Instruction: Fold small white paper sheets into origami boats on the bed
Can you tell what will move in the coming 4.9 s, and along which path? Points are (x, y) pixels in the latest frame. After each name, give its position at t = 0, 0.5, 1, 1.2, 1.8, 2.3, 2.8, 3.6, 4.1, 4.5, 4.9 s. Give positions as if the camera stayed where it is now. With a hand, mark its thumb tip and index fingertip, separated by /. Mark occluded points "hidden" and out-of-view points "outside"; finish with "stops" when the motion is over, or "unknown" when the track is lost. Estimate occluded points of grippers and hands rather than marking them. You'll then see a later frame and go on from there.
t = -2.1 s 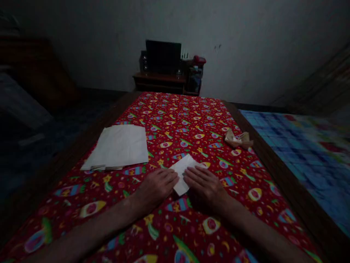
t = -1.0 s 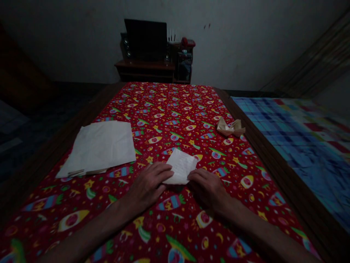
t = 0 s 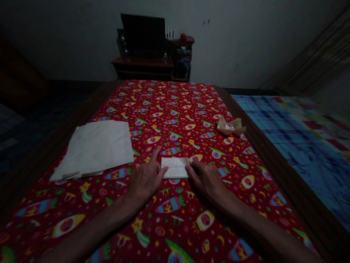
small white paper sheet: (175, 168) (175, 167) (175, 167) (176, 167) (176, 168) (176, 167) (176, 168) (175, 176) (175, 182) (170, 195) (170, 182)
left hand: (164, 167)/(161, 149) (179, 184)/(187, 171) (179, 187)/(187, 173) (179, 189)/(185, 174) (176, 188)/(179, 169) (175, 200)/(179, 176) (180, 191)/(185, 171) (166, 179)/(171, 160) (168, 194)/(171, 191) (169, 216)/(172, 211) (166, 202)/(161, 211)
right hand: (189, 168)/(191, 173) (189, 167)/(191, 172) (192, 167)/(192, 168) (187, 191)/(180, 174) (180, 197)/(178, 172) (184, 202)/(181, 177) (190, 199)/(185, 180) (189, 175)/(188, 178) (187, 202)/(183, 199) (185, 209)/(180, 208) (182, 198)/(180, 200)

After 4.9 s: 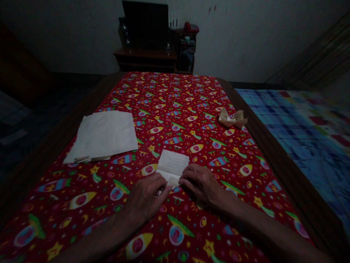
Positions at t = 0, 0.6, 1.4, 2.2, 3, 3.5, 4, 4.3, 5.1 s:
small white paper sheet: (172, 168) (171, 168) (172, 167) (172, 168) (185, 165) (184, 165) (183, 163) (181, 161) (181, 160)
left hand: (168, 185)/(164, 192) (166, 183)/(160, 190) (164, 190)/(177, 181) (173, 196)/(174, 184) (173, 170)/(179, 165) (161, 179)/(180, 168) (162, 181)/(181, 169) (162, 182)/(181, 168) (165, 184)/(183, 173)
right hand: (183, 182)/(181, 183) (180, 178)/(183, 179) (195, 176)/(187, 173) (187, 185)/(186, 184) (196, 182)/(192, 178) (202, 187)/(189, 177) (193, 180)/(187, 181) (188, 167)/(189, 171) (185, 165)/(190, 168)

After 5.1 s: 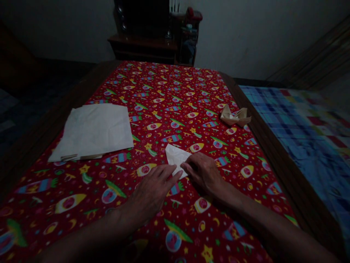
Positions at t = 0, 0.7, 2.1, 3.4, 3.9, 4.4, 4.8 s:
left hand: (162, 185)/(181, 174) (163, 186)/(180, 176) (179, 159)/(179, 158) (178, 163)/(177, 162) (178, 162)/(176, 163) (174, 169)/(177, 169) (157, 185)/(182, 175)
right hand: (184, 165)/(189, 169) (188, 173)/(184, 170) (187, 178)/(179, 172) (186, 163)/(189, 166) (185, 165)/(183, 168) stops

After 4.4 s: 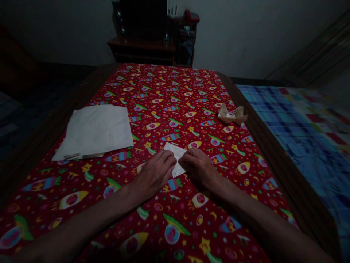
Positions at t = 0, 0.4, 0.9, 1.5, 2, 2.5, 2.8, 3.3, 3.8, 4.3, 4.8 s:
left hand: (173, 166)/(175, 166) (156, 182)/(180, 172) (157, 191)/(184, 179) (155, 186)/(176, 179) (171, 163)/(177, 154) (176, 157)/(172, 156) (176, 156)/(172, 156) (177, 161)/(178, 163) (176, 163)/(177, 162) (177, 162)/(178, 162) (182, 176)/(178, 166)

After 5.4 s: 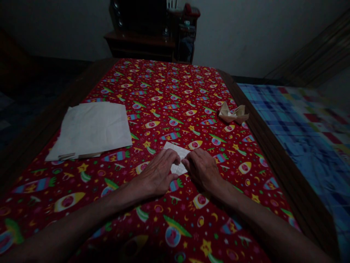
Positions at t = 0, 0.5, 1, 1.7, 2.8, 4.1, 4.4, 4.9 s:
left hand: (177, 173)/(179, 167) (181, 171)/(179, 166) (178, 177)/(185, 171) (172, 188)/(182, 174) (178, 157)/(174, 156) (178, 155)/(175, 156) (178, 155)/(176, 153) (169, 169)/(178, 159)
right hand: (184, 160)/(188, 163) (184, 160)/(188, 164) (186, 159)/(190, 161) (199, 188)/(191, 173) (190, 185)/(177, 175) (185, 185)/(172, 176) (185, 185)/(173, 176) (186, 180)/(176, 167)

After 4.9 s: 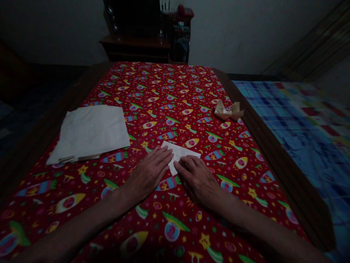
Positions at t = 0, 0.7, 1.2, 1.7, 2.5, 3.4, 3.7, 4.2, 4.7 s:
left hand: (167, 168)/(175, 157) (164, 181)/(176, 170) (165, 181)/(178, 173) (168, 178)/(177, 165) (172, 163)/(179, 161) (172, 155)/(173, 148) (172, 155)/(173, 146) (172, 152)/(171, 152) (166, 156)/(169, 155)
right hand: (183, 177)/(173, 165) (183, 174)/(175, 163) (182, 172)/(176, 161) (181, 170)/(178, 158) (183, 168)/(179, 161) (190, 159)/(192, 155) (191, 159)/(191, 155) (190, 160)/(191, 158) (191, 165)/(188, 165)

